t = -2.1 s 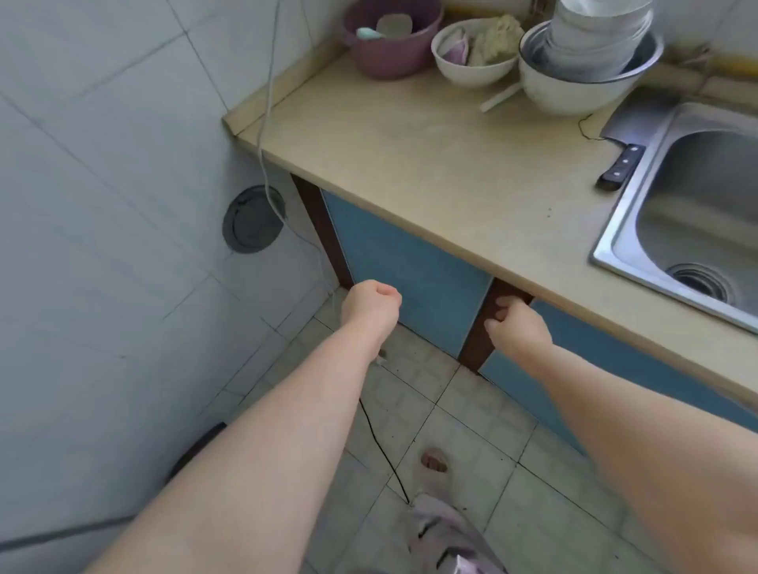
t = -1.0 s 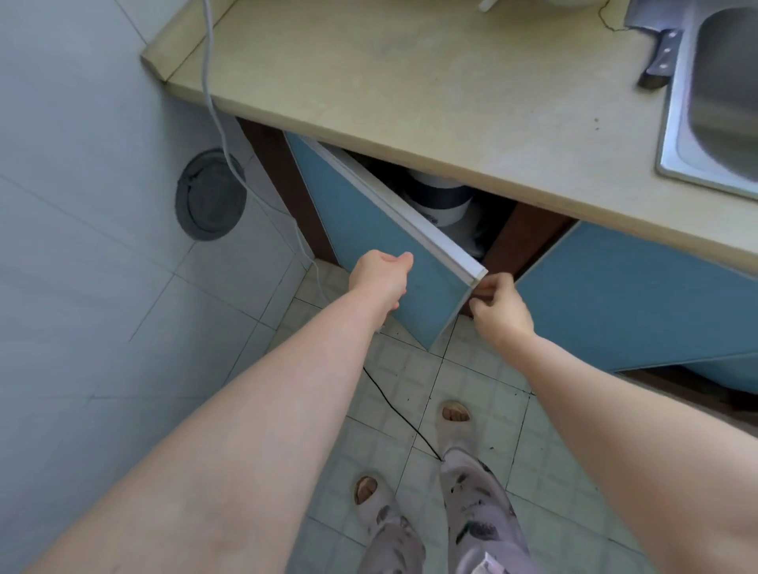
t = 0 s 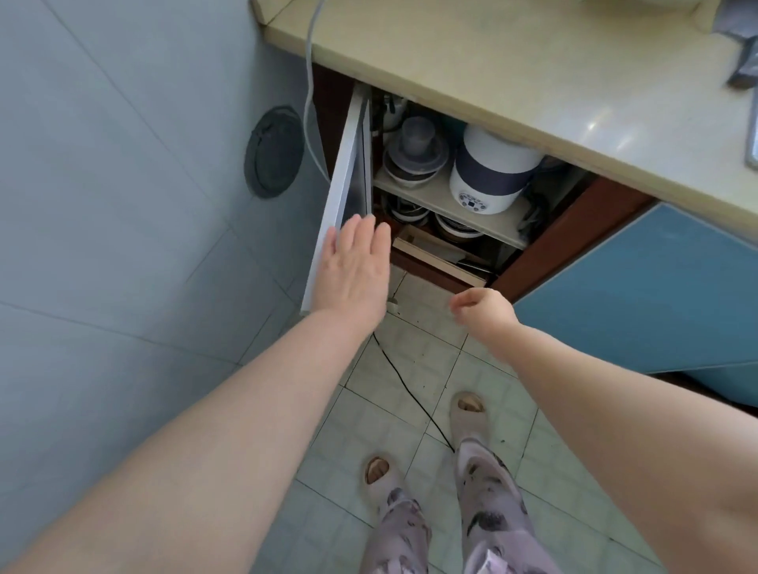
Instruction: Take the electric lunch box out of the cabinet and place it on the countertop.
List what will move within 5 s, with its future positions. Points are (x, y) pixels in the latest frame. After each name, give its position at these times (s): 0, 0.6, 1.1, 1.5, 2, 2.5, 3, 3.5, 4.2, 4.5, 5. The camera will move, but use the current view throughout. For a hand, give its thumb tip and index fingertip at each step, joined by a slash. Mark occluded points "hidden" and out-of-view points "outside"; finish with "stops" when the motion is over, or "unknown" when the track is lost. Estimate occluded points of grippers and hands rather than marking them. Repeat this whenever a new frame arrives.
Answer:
blue cabinet door: (345, 199) (367, 211) stops
white and purple electric lunch box: (491, 172) (491, 172) (491, 172) (491, 172) (491, 172) (491, 172) (491, 172) (499, 167) (488, 170) (475, 189) (484, 252)
gray power cord: (533, 218) (533, 218) (533, 218) (532, 223) (531, 230) (495, 245) (512, 244) (524, 206) (520, 208) (508, 228) (529, 302)
left hand: (362, 279)/(378, 224) (443, 275)/(436, 271) (448, 218)/(451, 217) (483, 217)/(489, 214) (530, 240)/(530, 220) (478, 246)/(475, 243) (483, 217)/(483, 213) (465, 153)/(470, 158) (448, 148)/(469, 148) (436, 170)/(457, 173) (427, 233)/(439, 231)
right hand: (464, 310)/(447, 302) (509, 274)/(498, 269) (501, 238)/(492, 229) (517, 227)/(515, 207) (536, 202)/(540, 185) (512, 224)/(515, 226) (506, 227)/(509, 224) (524, 177)/(517, 179) (519, 180)/(516, 181) (503, 204)/(502, 204) (520, 278)/(513, 278)

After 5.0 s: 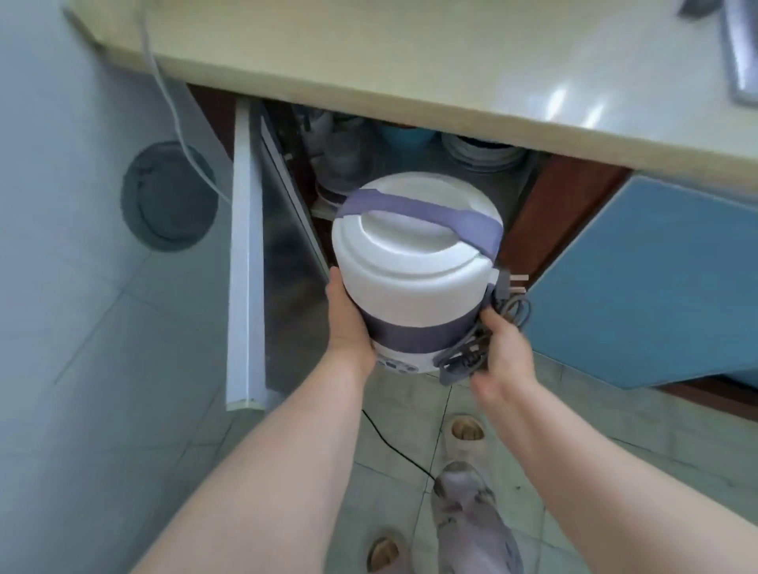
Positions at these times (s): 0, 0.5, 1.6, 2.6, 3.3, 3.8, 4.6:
white and purple electric lunch box: (416, 275) (520, 142) hidden hidden hidden hidden hidden
gray power cord: (483, 334) outside hidden hidden hidden hidden hidden
left hand: (343, 261)/(365, 255) (229, 33)/(372, 64) unknown
right hand: (476, 299)/(469, 300) (715, 234)/(664, 227) unknown

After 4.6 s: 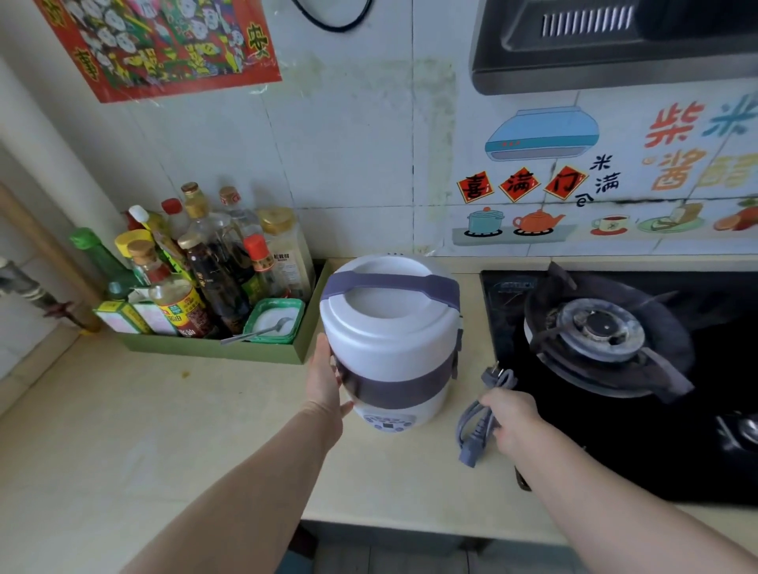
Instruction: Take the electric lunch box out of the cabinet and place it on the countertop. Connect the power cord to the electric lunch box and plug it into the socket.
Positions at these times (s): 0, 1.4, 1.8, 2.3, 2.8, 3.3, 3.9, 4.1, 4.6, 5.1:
white and purple electric lunch box: (392, 343) (393, 320) stops
gray power cord: (482, 414) (481, 419) (481, 419) (487, 428) (289, 462) (208, 385) (193, 391) (197, 401) (136, 378) (101, 373)
left hand: (326, 331)/(344, 337) (337, 360)/(349, 371) (469, 409)/(457, 414) (462, 439)/(461, 436) (256, 418)/(263, 439) (136, 376)/(148, 396) (168, 390)/(156, 365) (192, 379)/(198, 376) (16, 395)/(37, 390) (57, 356)/(72, 353)
right hand: (481, 402)/(486, 398) (469, 325)/(460, 322) (535, 386)/(515, 376) (541, 409)/(523, 399) (340, 439)/(324, 438) (263, 395)/(259, 408) (221, 358)/(219, 370) (199, 362)/(201, 376) (282, 419)/(283, 440) (227, 433)/(243, 409)

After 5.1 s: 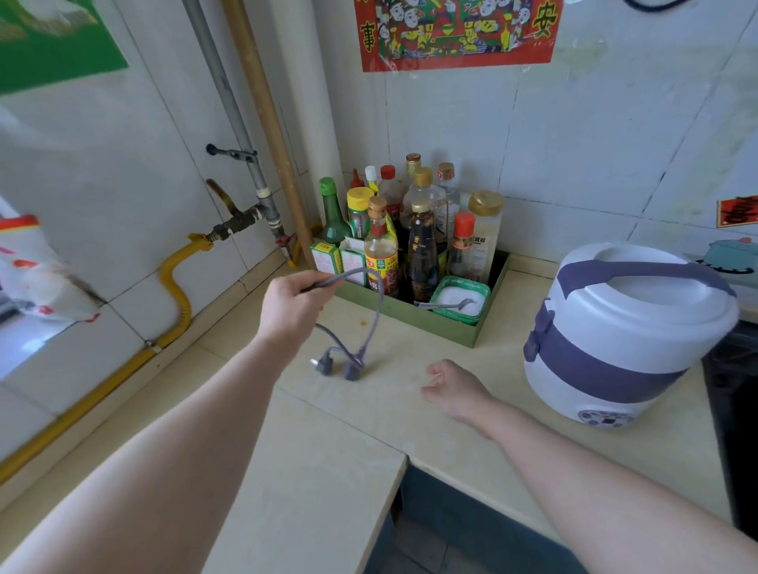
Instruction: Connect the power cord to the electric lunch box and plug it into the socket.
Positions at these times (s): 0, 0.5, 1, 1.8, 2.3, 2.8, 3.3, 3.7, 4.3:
white and purple electric lunch box: (624, 335) (624, 335) (624, 335) (624, 335) (619, 332) (617, 329) (626, 327) (629, 332) (638, 344)
gray power cord: (359, 302) (297, 304) (304, 333) (321, 342) (364, 337) (403, 330) (394, 337) (391, 335) (381, 333)
left hand: (334, 278)/(343, 278) (244, 302)/(253, 300) (419, 361)/(439, 339) (467, 350)/(469, 363) (515, 295)/(525, 307) (528, 297)/(544, 309) (507, 318)/(518, 333) (521, 325)/(534, 336) (500, 385)/(499, 385)
right hand: (420, 388)/(428, 371) (414, 376)/(413, 377) (427, 375)/(445, 343) (586, 428)/(586, 414) (693, 369)/(669, 368) (696, 356)/(668, 355) (690, 310)/(666, 314) (700, 354)/(654, 356) (627, 430)/(594, 429)

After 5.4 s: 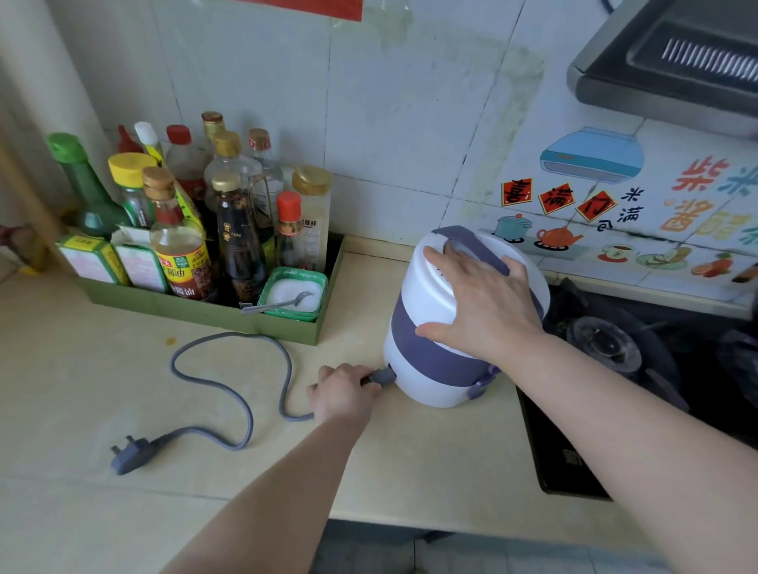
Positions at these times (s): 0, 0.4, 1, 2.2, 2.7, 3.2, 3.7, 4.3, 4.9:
white and purple electric lunch box: (459, 317) (460, 317) (461, 317) (461, 317) (461, 316) (464, 318) (460, 318) (461, 316) (494, 323)
gray power cord: (207, 361) (212, 361) (213, 358) (218, 351) (222, 344) (215, 354) (264, 348) stops
left hand: (369, 380)/(376, 373) (369, 377)/(374, 369) (371, 375)/(376, 370) (375, 376)/(367, 381) (373, 374)/(370, 379) (381, 369)/(374, 358) (376, 338)/(383, 338) (398, 290)/(414, 317) (441, 273)/(453, 285)
right hand: (418, 321)/(428, 241) (417, 323)/(427, 241) (418, 321)/(429, 241) (421, 322)/(426, 244) (423, 323)/(424, 247) (419, 322)/(425, 244) (573, 283)/(571, 267) (522, 292)/(489, 308) (562, 323)/(527, 328)

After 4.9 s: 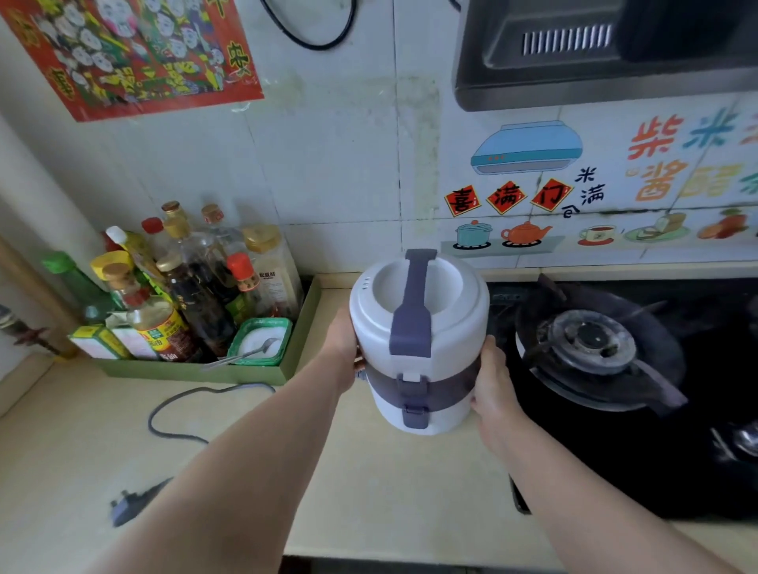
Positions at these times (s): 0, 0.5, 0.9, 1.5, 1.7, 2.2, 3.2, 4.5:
gray power cord: (178, 400) (178, 400) (178, 400) (128, 442) (85, 466) (73, 538) (288, 265) (244, 64)
left hand: (366, 303)/(383, 311) (335, 327)/(352, 337) (177, 419)/(187, 422) (141, 495)/(126, 496) (156, 511)/(135, 523) (117, 474)/(134, 446) (255, 63)/(258, 64) outside
right hand: (487, 332)/(464, 342) (493, 346)/(470, 358) (400, 446)/(397, 447) (219, 477)/(202, 475) (213, 467)/(191, 469) (194, 420)/(155, 416) (307, 195)/(295, 207) outside

